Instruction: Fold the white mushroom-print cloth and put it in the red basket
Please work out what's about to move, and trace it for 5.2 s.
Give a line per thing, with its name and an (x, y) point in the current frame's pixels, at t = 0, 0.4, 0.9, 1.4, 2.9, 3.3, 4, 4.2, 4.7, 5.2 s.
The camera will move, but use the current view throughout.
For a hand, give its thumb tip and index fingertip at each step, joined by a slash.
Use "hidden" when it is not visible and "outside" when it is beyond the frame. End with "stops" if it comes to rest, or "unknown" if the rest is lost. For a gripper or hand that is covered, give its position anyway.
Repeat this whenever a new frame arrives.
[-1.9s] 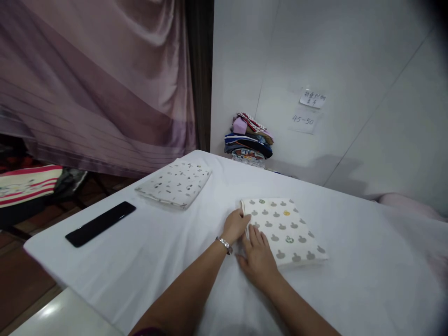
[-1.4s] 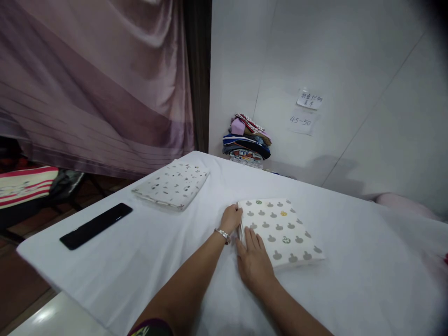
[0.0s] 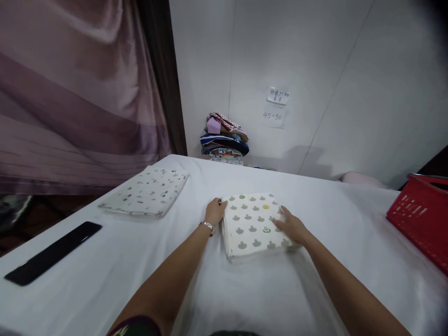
white mushroom-print cloth: (256, 223) (264, 230) stops
left hand: (227, 202)/(224, 203) (233, 205)/(230, 206) (238, 229)/(228, 233) (237, 232)/(229, 236) (237, 216)/(231, 221) (235, 212)/(231, 219) (237, 201)/(232, 209) (236, 199)/(233, 205) (234, 198)/(230, 208) (240, 221)/(241, 218)
right hand: (277, 220)/(283, 208) (285, 232)/(288, 217) (249, 241)/(245, 229) (250, 242)/(245, 230) (250, 243)/(244, 233) (250, 243)/(244, 233) (250, 243)/(243, 232) (250, 242)/(244, 232) (250, 242)/(244, 232) (240, 259)/(234, 242)

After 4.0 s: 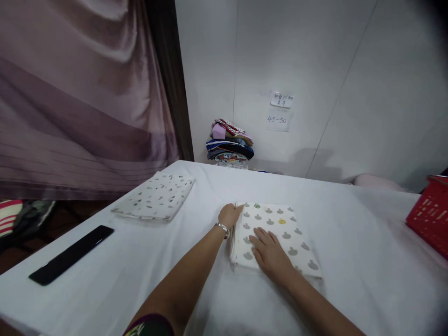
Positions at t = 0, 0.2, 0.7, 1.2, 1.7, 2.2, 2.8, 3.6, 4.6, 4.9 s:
left hand: (242, 206)/(238, 214) (241, 203)/(238, 210) (239, 202)/(235, 212) (245, 225)/(246, 222) (254, 246)/(254, 232) (260, 218)/(252, 207) (257, 219)/(252, 209) (256, 242)/(249, 225) (237, 239)/(237, 235) (240, 243)/(233, 229)
right hand: (256, 248)/(249, 238) (256, 248)/(249, 237) (255, 248)/(249, 237) (245, 265)/(239, 248) (267, 266)/(256, 255) (271, 217)/(277, 207) (281, 224)/(285, 213) (302, 241)/(304, 231) (299, 245)/(297, 231) (297, 238)/(304, 225)

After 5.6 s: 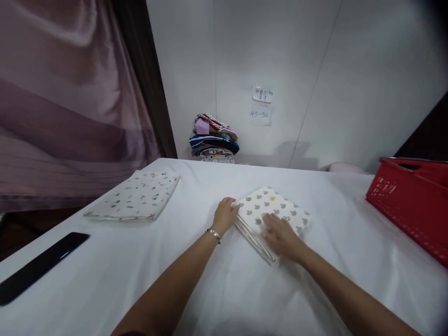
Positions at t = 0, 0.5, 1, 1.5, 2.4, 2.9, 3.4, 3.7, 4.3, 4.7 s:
left hand: (236, 207)/(236, 204) (237, 207)/(236, 206) (240, 238)/(237, 232) (239, 212)/(240, 213) (242, 197)/(246, 195) (241, 197)/(247, 195) (249, 200)/(252, 193) (256, 211)/(259, 203) (285, 255)/(289, 245) (289, 254)/(290, 254)
right hand: (264, 234)/(263, 220) (298, 219)/(301, 209) (289, 200)/(290, 190) (256, 225)/(255, 213) (234, 270)/(230, 238) (233, 267)/(228, 239) (229, 267)/(228, 237) (229, 273)/(230, 242) (324, 256)/(319, 252) (314, 255)/(306, 250)

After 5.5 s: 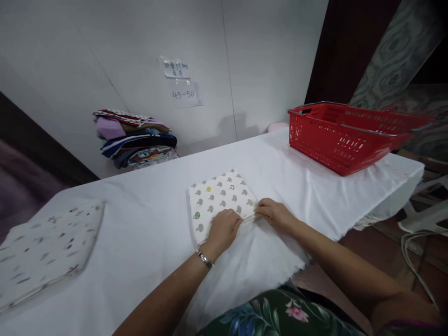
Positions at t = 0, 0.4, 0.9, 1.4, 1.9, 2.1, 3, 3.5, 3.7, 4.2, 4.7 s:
left hand: (240, 219)/(240, 224) (239, 219)/(240, 224) (234, 223)/(239, 226) (235, 224)/(240, 225) (225, 229)/(228, 230) (225, 229)/(229, 230) (228, 229)/(230, 228) (222, 231)/(229, 230) (224, 231)/(230, 228) (225, 229)/(228, 235) (223, 235)/(230, 234)

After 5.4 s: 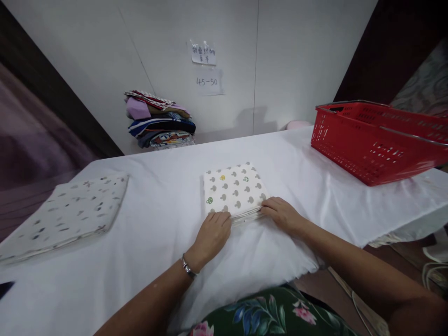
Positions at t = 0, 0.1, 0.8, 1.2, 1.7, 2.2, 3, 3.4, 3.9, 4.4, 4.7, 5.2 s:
white mushroom-print cloth: (235, 190) (235, 190) (235, 190) (235, 190) (235, 190) (235, 190) (235, 190) (235, 190) (235, 190) (235, 196) (235, 197) (206, 195)
left hand: (228, 224)/(230, 226) (228, 225)/(231, 225) (230, 225)/(235, 221) (236, 222)/(238, 218) (238, 216)/(238, 220) (238, 216)/(237, 221) (247, 221)/(247, 205) (248, 228)/(248, 205) (235, 203)/(234, 194) (218, 191)/(209, 183) (215, 185)/(201, 182) (186, 185)/(172, 181)
right hand: (267, 212)/(261, 214) (267, 212)/(260, 214) (265, 212)/(257, 210) (263, 212)/(254, 210) (257, 214)/(251, 213) (256, 213)/(251, 215) (257, 216)/(250, 214) (242, 196)/(235, 188) (235, 199)/(235, 186) (256, 188)/(259, 176) (255, 189)/(260, 176) (231, 187)/(236, 175)

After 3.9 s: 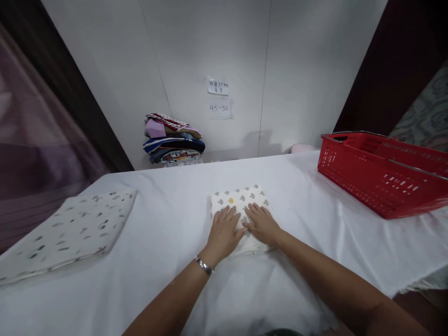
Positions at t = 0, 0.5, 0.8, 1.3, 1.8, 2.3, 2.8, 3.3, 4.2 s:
white mushroom-print cloth: (242, 218) (244, 221) (244, 221) (213, 218) stops
left hand: (245, 230)/(244, 219) (227, 215)/(217, 205) (223, 208)/(209, 203) (195, 206)/(180, 200) (223, 213)/(220, 200) (238, 223)/(238, 207) (241, 226)/(240, 209) (241, 227)/(239, 210) (239, 225)/(241, 215)
right hand: (245, 224)/(244, 210) (265, 214)/(268, 200) (264, 215)/(269, 200) (240, 211)/(244, 197) (241, 214)/(245, 199) (242, 216)/(246, 202) (240, 203)/(237, 194) (216, 197)/(219, 187) (192, 213)/(194, 200)

